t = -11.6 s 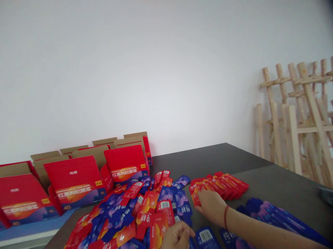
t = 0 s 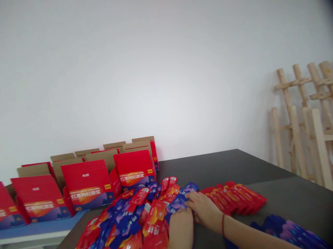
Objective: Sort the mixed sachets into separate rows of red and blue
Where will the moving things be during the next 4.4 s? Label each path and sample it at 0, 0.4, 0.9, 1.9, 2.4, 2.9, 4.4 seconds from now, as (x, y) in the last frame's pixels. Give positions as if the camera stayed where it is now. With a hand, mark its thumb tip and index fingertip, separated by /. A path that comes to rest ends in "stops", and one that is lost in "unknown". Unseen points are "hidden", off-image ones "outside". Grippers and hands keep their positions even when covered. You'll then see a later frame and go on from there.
blue sachet: (177, 204) (191, 209) (192, 231) hidden hidden outside hidden
left hand: (184, 216)/(189, 212) (179, 210)/(175, 199) (192, 219)/(194, 221) (205, 245)/(213, 241) outside (212, 244)/(213, 243) unknown
right hand: (192, 214)/(187, 209) (203, 215)/(195, 208) outside/(195, 222) unknown

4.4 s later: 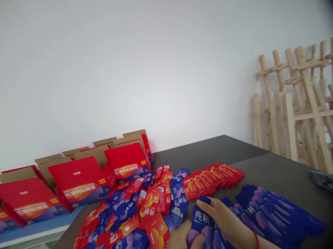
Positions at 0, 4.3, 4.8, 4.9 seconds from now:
blue sachet: (202, 225) (206, 227) (208, 229) hidden
row of blue sachets: (263, 218) (263, 216) (250, 227) (248, 225)
right hand: (195, 203)/(197, 212) (225, 223)/(207, 215) (241, 197)/(232, 198) (237, 197)/(230, 201)

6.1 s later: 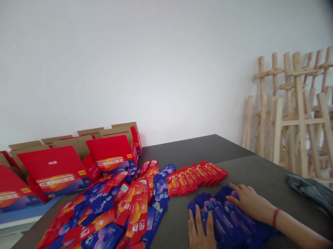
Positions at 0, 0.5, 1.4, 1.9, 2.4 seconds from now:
row of blue sachets: (232, 220) (239, 216) (228, 212) (232, 211) (232, 211)
left hand: (203, 226)/(209, 213) (206, 226)/(204, 208) outside/(184, 209) (146, 225)/(144, 201) (152, 211)/(160, 205)
right hand: (233, 199)/(227, 195) (217, 229)/(210, 205) (204, 244)/(186, 233) unknown

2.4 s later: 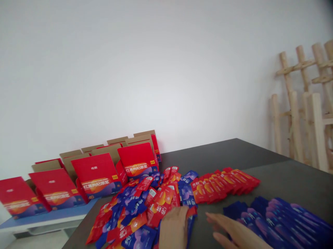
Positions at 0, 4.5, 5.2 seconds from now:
left hand: (182, 216)/(189, 210) outside/(217, 234) (194, 233)/(197, 215)

